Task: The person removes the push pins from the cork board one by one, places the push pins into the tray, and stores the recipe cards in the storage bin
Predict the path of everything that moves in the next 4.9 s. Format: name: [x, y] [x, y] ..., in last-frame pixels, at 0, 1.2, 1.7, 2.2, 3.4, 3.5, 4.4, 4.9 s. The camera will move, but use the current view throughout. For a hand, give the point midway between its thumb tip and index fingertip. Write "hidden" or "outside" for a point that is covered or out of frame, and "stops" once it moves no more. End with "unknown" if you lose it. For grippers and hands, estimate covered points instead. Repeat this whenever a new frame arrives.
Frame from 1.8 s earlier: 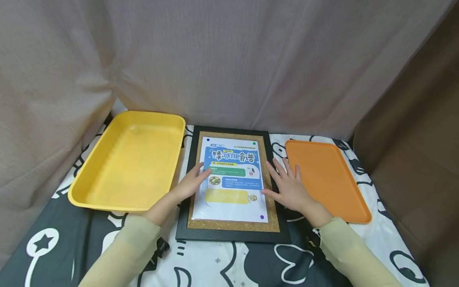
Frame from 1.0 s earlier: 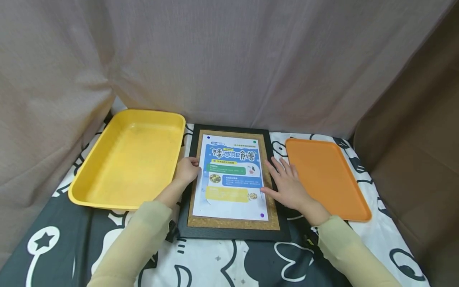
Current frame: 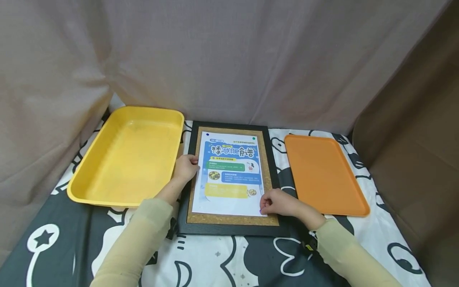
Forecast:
purple push pin: [261, 211] [261, 212] [261, 211] [267, 192] [301, 165] [304, 164] [317, 162] [314, 170]
right hand: [269, 211] [269, 213] [270, 210] [275, 191] [307, 163] [309, 161] [323, 159] [322, 166]

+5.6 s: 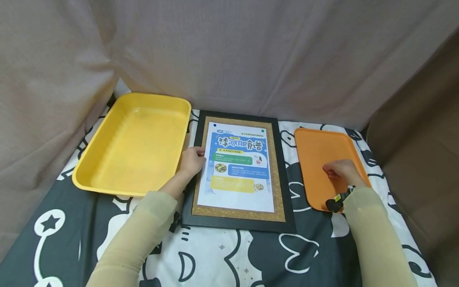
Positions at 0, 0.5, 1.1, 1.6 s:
right hand: [331, 166] [333, 161] [308, 137] [284, 127]

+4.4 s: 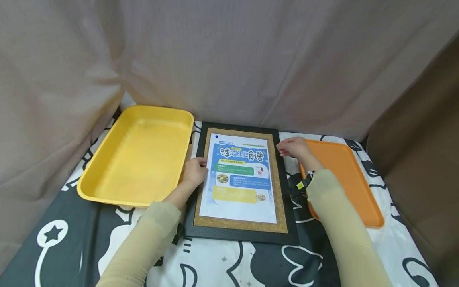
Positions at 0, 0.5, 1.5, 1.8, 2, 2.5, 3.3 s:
green push pin: [277, 147] [295, 152] [323, 172] [324, 179] stops
right hand: [285, 145] [301, 150] [329, 171] [332, 176] [333, 179] [334, 181] [324, 158]

